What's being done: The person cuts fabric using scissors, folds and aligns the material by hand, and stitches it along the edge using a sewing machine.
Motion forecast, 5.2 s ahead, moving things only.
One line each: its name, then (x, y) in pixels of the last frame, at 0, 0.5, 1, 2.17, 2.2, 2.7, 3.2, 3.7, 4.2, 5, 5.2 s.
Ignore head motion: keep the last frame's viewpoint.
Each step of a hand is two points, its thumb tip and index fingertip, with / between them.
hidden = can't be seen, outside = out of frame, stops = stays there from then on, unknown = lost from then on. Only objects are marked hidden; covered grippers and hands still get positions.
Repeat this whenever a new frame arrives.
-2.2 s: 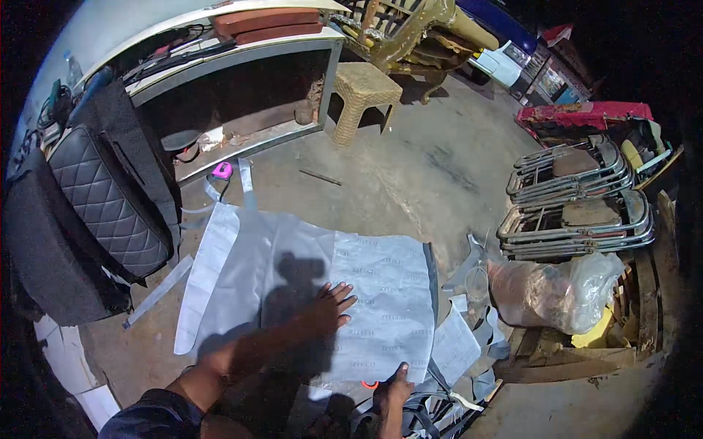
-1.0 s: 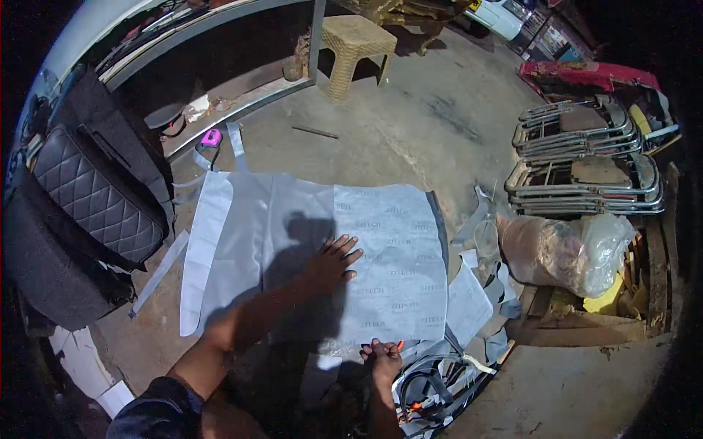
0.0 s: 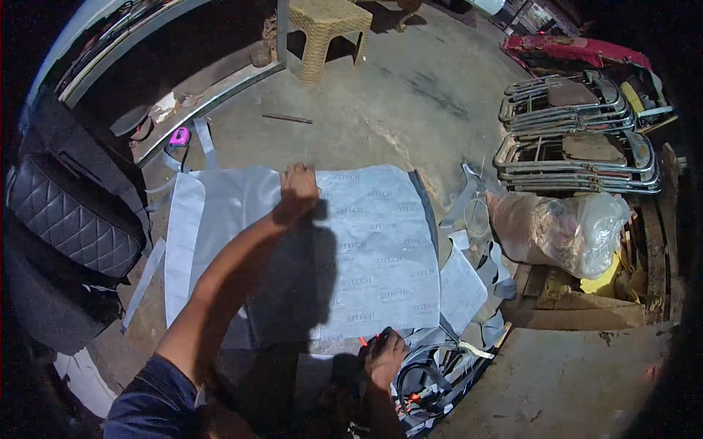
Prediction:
grey vinyl fabric with white printed backing: (302, 255) (303, 256) (301, 254) (308, 257) (309, 257) (295, 254) (271, 252) (301, 263) (303, 260) stops
orange-handled scissors: (376, 340) (396, 338) stops
left hand: (320, 191)/(313, 171) (319, 187)/(313, 176) (317, 186)/(312, 176) (320, 192)/(316, 179) (318, 192)/(314, 179) (311, 187)/(309, 180) (309, 189)/(307, 182) (305, 183)/(303, 177) (311, 188)/(307, 178) (313, 182)/(308, 177) (312, 179)/(310, 174)
right hand: (376, 342)/(389, 333) (347, 337)/(358, 337) (343, 343)/(346, 341) (406, 324)/(425, 326) (419, 319)/(443, 320) (372, 310)/(378, 296) (278, 357)/(266, 340) (416, 317)/(423, 309) (365, 327)/(373, 313) (326, 346)/(334, 338) (336, 340)/(339, 340)

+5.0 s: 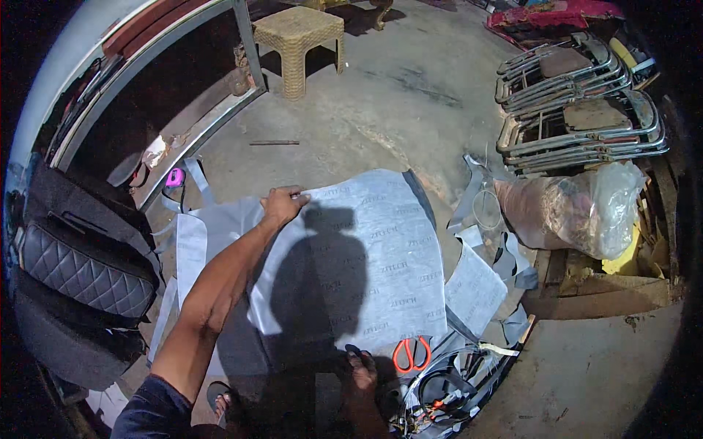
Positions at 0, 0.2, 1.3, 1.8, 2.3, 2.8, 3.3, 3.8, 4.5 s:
grey vinyl fabric with white printed backing: (313, 280) (312, 278) (286, 277) (289, 275) (228, 294) (249, 287) (249, 290) (248, 291) (255, 291)
left hand: (305, 201)/(301, 196) (304, 198)/(301, 193) (156, 289)/(157, 294) (192, 320)/(181, 309) (194, 304)/(210, 300) (245, 316)/(242, 305) (239, 315)/(230, 309) (223, 242)/(218, 244) (223, 240)/(218, 228)
right hand: (344, 360)/(351, 351) (352, 354)/(356, 353) (453, 268)/(468, 258) (431, 258)/(437, 256) (254, 336)/(254, 316) (328, 290)/(338, 285) (336, 290)/(341, 290) (331, 292)/(341, 285) (340, 295)/(349, 289)

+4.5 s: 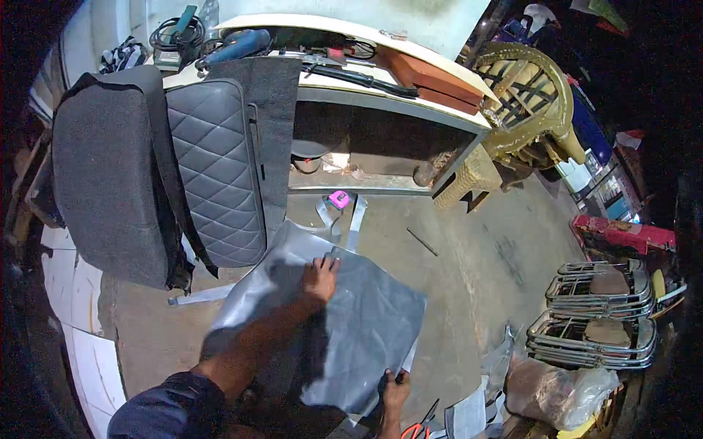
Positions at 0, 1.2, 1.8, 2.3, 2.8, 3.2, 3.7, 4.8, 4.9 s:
grey vinyl fabric with white printed backing: (327, 327) (333, 320) (334, 327) (329, 324) (327, 327) (329, 322) (331, 327) (315, 339) (318, 346)
left hand: (335, 273)/(337, 260) (388, 352)/(396, 354) (388, 331)/(405, 331) (382, 343)/(387, 344) (385, 349)/(391, 345) (396, 337)/(398, 336) (311, 305)/(313, 287) (302, 293)/(291, 295) (313, 283)/(301, 288)
right hand: (390, 373)/(396, 372) (387, 362)/(391, 362) (377, 368)/(382, 368) (370, 372)/(379, 370) (371, 386)/(379, 385) (372, 385)/(379, 384) (371, 380)/(379, 384) (303, 413)/(312, 397) (318, 415)/(326, 400)

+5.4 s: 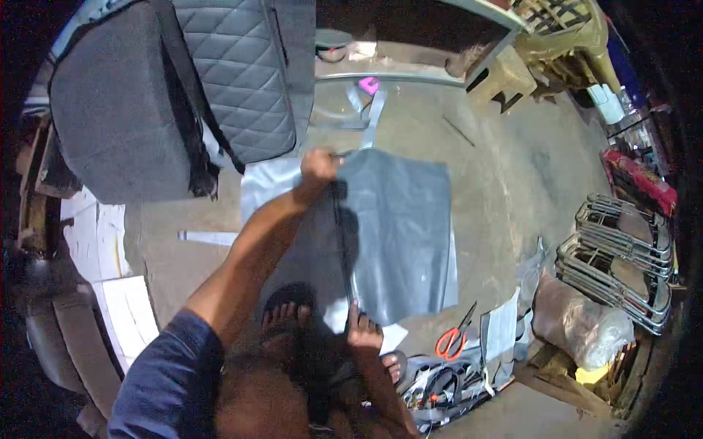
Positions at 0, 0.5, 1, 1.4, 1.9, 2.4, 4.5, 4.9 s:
left hand: (339, 165)/(332, 161) (339, 163)/(334, 155) (345, 163)/(339, 157) (335, 161)/(328, 154) (345, 164)/(339, 155) (341, 164)/(335, 155) (330, 158)/(321, 150) (310, 151)/(305, 150)
right hand: (354, 317)/(354, 300) (371, 332)/(372, 316) (357, 332)/(354, 330) (352, 332)/(353, 326) (362, 345)/(351, 325) (352, 337)/(353, 331) (327, 337)/(326, 326) (312, 333)/(310, 323)

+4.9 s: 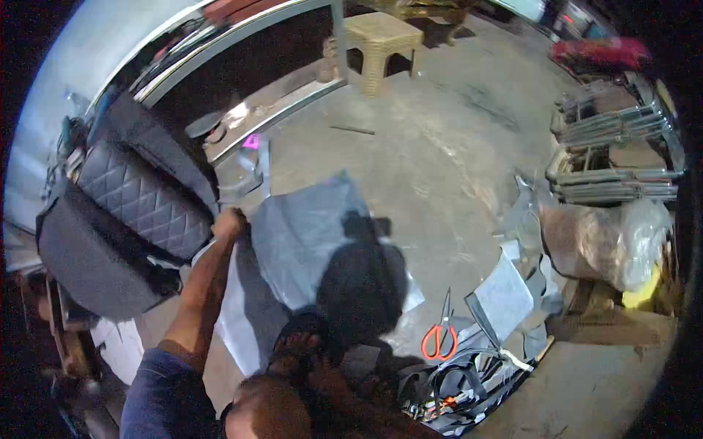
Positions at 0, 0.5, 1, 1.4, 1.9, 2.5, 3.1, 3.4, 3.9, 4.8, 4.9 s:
grey vinyl fabric with white printed backing: (305, 269) (313, 273) (310, 273) (307, 272) (304, 274) (303, 272) (305, 271) (306, 271) (305, 272) (293, 273) (292, 274)
left hand: (241, 218)/(238, 219) (337, 242)/(347, 228) (346, 236)/(352, 231) (335, 227)/(344, 211) (330, 228)/(338, 219) (333, 235)/(338, 227) (333, 214)/(336, 208) (330, 211)/(340, 204) (328, 207)/(331, 203) (258, 157)/(260, 155) (249, 156)/(253, 154)
right hand: (319, 372)/(311, 364) (346, 330)/(357, 316) (386, 303)/(397, 295) (390, 305)/(399, 298) (390, 308)/(393, 301) (387, 303)/(397, 296) (391, 306)/(399, 296) (395, 305)/(404, 289) (393, 307)/(400, 294) (395, 275)/(390, 267) (391, 271)/(391, 264)

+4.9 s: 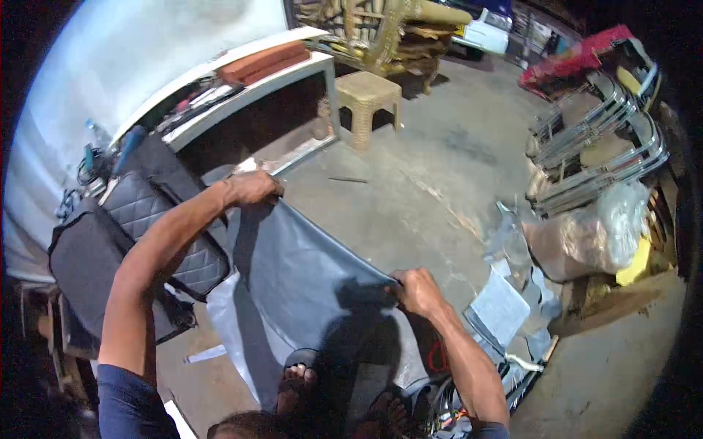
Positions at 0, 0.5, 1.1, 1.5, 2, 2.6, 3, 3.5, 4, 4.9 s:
grey vinyl fabric with white printed backing: (308, 296) (288, 184) (349, 250) (351, 252) (360, 251) (362, 251) (362, 251) (360, 251) (366, 252) (361, 255)
left hand: (270, 199)/(273, 198) (200, 88)/(211, 78) (293, 310)/(297, 302) (291, 310)/(288, 306) (290, 303)/(281, 296) (283, 299)/(274, 296) (282, 297)/(274, 295) (284, 283)/(279, 291) (289, 285)/(287, 291) (339, 337)/(337, 325)
right hand: (392, 289)/(392, 283) (421, 129)/(422, 128) (416, 332)/(413, 318) (413, 340)/(411, 327) (413, 327)/(426, 328) (413, 327)/(417, 330) (416, 327)/(418, 329) (423, 315)/(429, 316) (420, 321)/(427, 309) (365, 348)/(365, 335)

